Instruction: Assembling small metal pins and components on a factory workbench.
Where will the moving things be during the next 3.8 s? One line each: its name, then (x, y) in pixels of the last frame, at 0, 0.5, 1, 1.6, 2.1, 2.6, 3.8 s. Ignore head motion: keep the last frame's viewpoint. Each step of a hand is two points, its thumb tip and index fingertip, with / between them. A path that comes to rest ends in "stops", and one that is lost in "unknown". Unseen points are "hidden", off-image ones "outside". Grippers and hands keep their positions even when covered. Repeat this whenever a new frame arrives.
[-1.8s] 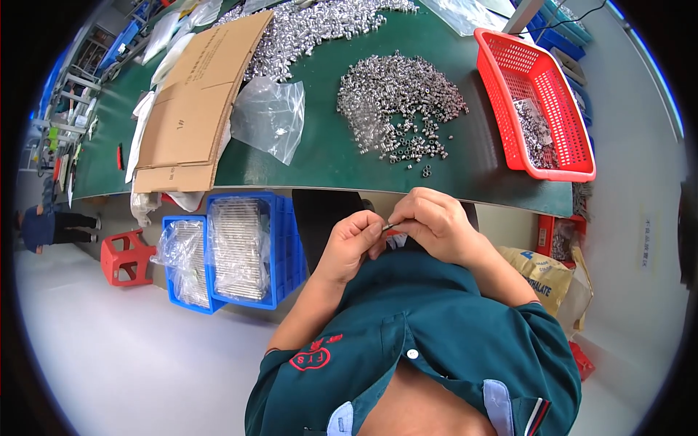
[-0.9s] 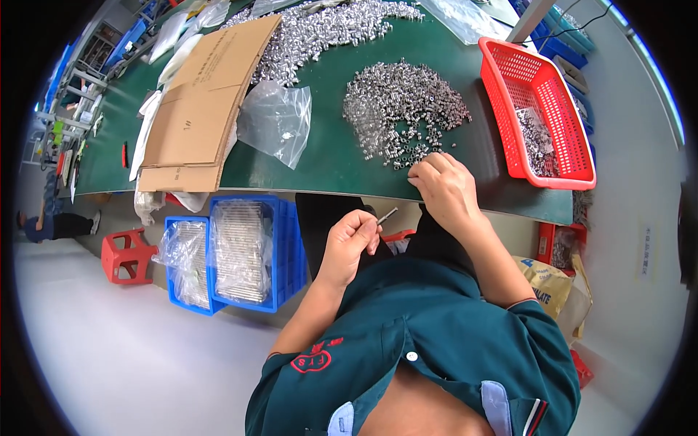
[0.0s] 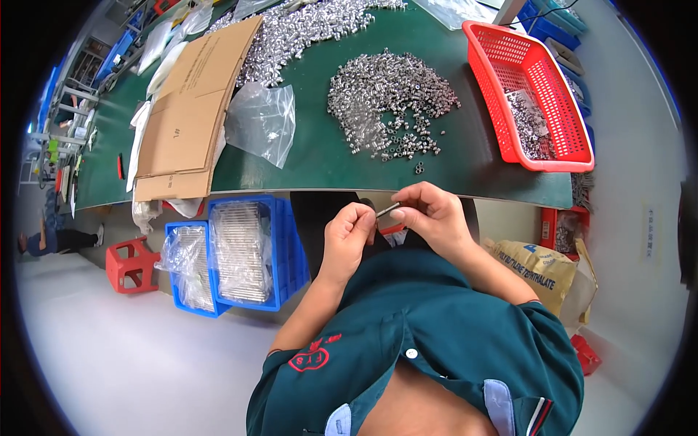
thin metal pin: (387, 210) (400, 221) (399, 215) (399, 207) (397, 217) (395, 228) (387, 210)
small metal ring: (397, 207) (392, 226) hidden hidden hidden hidden hidden
small metal ring: hidden hidden (418, 162) (412, 198) (408, 213) (402, 227) hidden
left hand: (371, 212)/(374, 220) (385, 220)/(388, 231) unknown
right hand: (397, 211)/(396, 201) (400, 233)/(397, 221) (435, 165)/(426, 160) (420, 194)/(420, 189) (417, 211)/(415, 207) (415, 221)/(414, 216) (427, 175)/(430, 166)

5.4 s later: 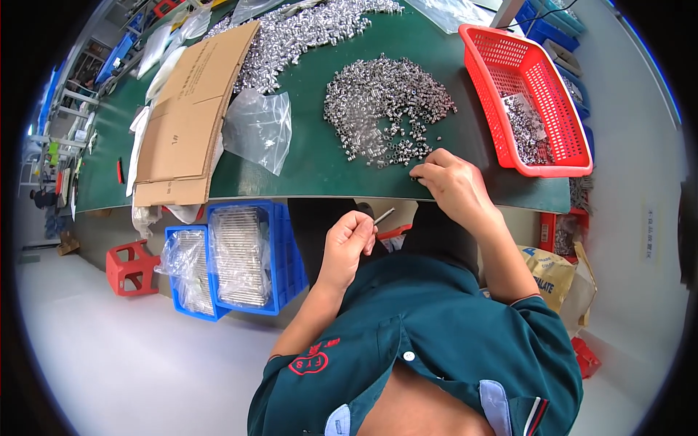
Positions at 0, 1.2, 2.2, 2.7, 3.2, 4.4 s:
thin metal pin: (383, 216) (399, 215) (533, 115) (519, 112) (395, 155) (392, 228)
small metal ring: (413, 178) (413, 211) (543, 118) (530, 117) hidden hidden
left hand: (369, 221)/(373, 230) (385, 216)/(384, 223) (522, 104)/(510, 120) (513, 100)/(499, 115) (381, 166)/(387, 178) (377, 232)/(378, 235)
right hand: (429, 178)/(420, 174) (422, 210)/(424, 202) (543, 129)/(549, 116) (536, 125)/(539, 117) (457, 178)/(461, 165) (405, 218)/(402, 219)

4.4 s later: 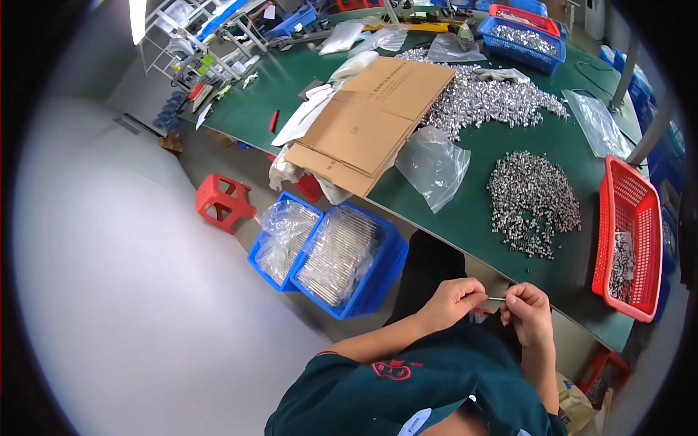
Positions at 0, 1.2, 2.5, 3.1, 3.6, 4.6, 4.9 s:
small metal ring: (528, 270) (528, 270) (503, 292) hidden hidden hidden hidden
small metal ring: hidden hidden hidden hidden (552, 259) (495, 303) (494, 295)
right hand: (510, 295)/(507, 295) (492, 309)/(498, 302) (505, 292)/(503, 288) (550, 262)/(552, 251) (555, 265)/(556, 259) (504, 306)/(505, 300) (502, 302)/(505, 286)

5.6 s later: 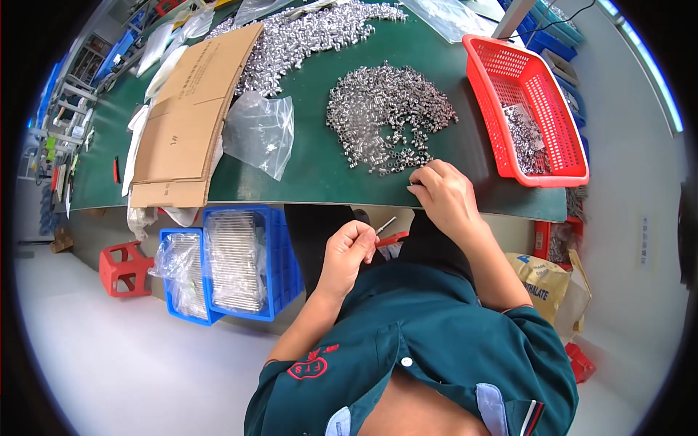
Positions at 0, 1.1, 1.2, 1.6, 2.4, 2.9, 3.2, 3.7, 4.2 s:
thin metal pin: hidden (390, 222) (390, 222) (391, 227) (390, 229) (387, 236) (388, 234) (389, 240) (384, 224)
small metal ring: (410, 186) (401, 215) (401, 215) (400, 223) (398, 225) (395, 232) (397, 231) (396, 237) hidden
right hand: (416, 186)/(420, 180) (407, 212)/(401, 210) (406, 212)/(400, 210) (407, 220)/(406, 214) (403, 221)/(409, 219) (402, 229)/(408, 220) (405, 228)/(406, 222) (403, 236)/(408, 232) (425, 191)/(426, 180)

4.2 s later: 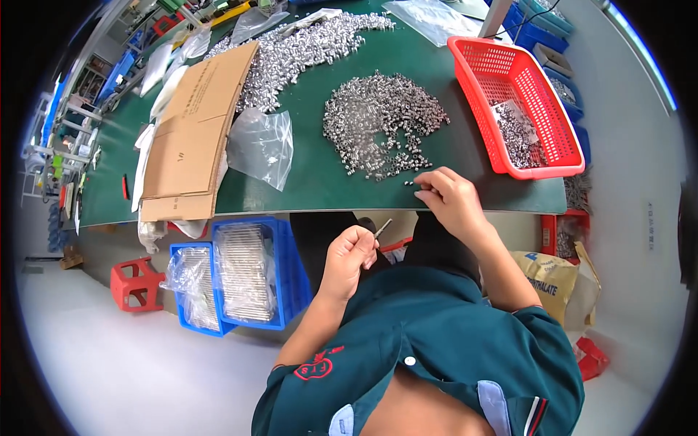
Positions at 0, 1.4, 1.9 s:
thin metal pin: (383, 228) (395, 241) hidden
small metal ring: (411, 183) (390, 244) hidden
left hand: (369, 234)/(373, 246) (384, 243)/(385, 252) unknown
right hand: (422, 193)/(422, 182) (401, 249)/(400, 238) (408, 188)/(407, 178)

